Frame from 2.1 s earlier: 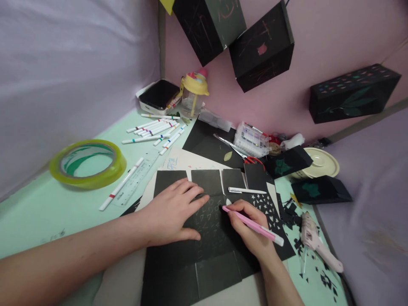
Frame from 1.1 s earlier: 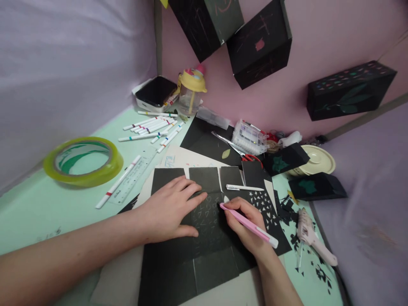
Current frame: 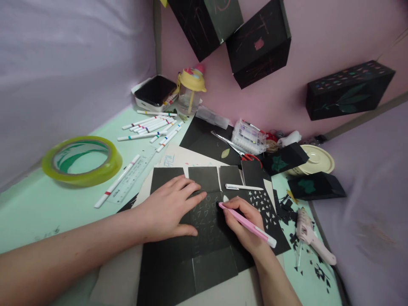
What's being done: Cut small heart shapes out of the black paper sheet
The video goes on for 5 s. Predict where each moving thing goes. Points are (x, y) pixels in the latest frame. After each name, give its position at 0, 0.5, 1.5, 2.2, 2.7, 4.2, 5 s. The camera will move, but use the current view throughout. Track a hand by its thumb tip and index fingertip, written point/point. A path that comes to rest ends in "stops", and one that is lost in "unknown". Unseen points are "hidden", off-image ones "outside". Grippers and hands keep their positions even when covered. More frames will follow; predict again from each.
pink craft knife: (247, 224) (248, 223) (246, 227) (245, 227) (246, 226) (247, 221) (238, 228)
white gel pen: (244, 187) (244, 187) (244, 187) (244, 187) (244, 187) (244, 187) (237, 182)

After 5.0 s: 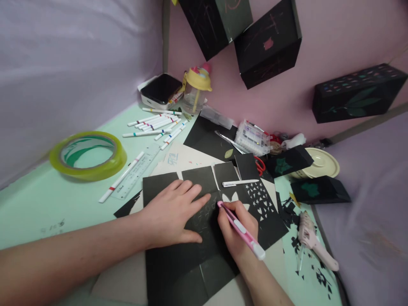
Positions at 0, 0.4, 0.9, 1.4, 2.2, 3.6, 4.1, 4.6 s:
pink craft knife: (240, 229) (236, 233) (232, 239) (234, 239) (239, 233) (239, 236) (243, 233) (239, 232)
right hand: (223, 208)/(221, 210) (221, 211)/(219, 211) (219, 212)/(218, 220) (220, 213)/(219, 223) (222, 210)/(220, 214) (221, 213)/(219, 217) (222, 213)/(220, 213) (219, 213)/(217, 212)

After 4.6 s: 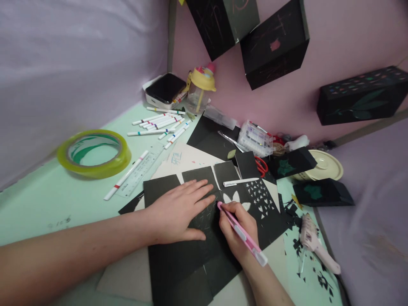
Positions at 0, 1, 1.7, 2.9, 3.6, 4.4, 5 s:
pink craft knife: (242, 233) (239, 239) (239, 238) (237, 242) (248, 232) (246, 230) (250, 227)
right hand: (222, 213)/(220, 212) (222, 214)/(220, 221) (222, 213)/(218, 217) (222, 216)/(217, 222) (231, 212)/(226, 204) (228, 216)/(218, 213) (232, 213)/(226, 208)

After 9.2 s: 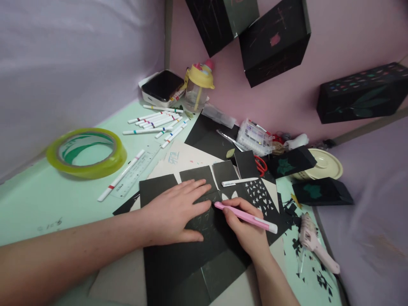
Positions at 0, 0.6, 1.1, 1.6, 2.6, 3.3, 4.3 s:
pink craft knife: (245, 217) (246, 215) (247, 215) (247, 217) (246, 217) (246, 219) (259, 215)
right hand: (226, 210)/(222, 208) (225, 208)/(223, 209) (226, 206)/(225, 210) (227, 208)/(225, 209) (226, 207)/(224, 210) (225, 209)/(223, 209) (241, 201)/(237, 199)

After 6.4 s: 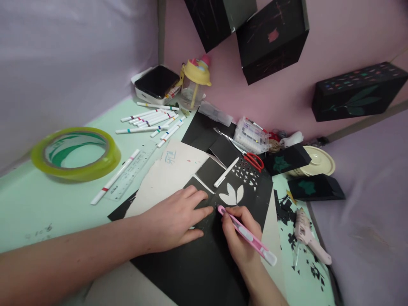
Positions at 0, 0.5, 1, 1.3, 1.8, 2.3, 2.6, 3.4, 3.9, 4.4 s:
pink craft knife: (246, 234) (237, 246) (239, 247) (239, 248) (235, 247) (235, 247) (237, 247) (247, 228) (247, 230) (246, 235)
right hand: (226, 213)/(225, 218) (221, 217)/(219, 221) (223, 220)/(221, 227) (223, 219)/(221, 227) (220, 216)/(217, 222) (221, 217)/(219, 224) (221, 217)/(220, 226) (227, 214)/(221, 211) (227, 216)/(221, 212) (225, 216)/(222, 216)

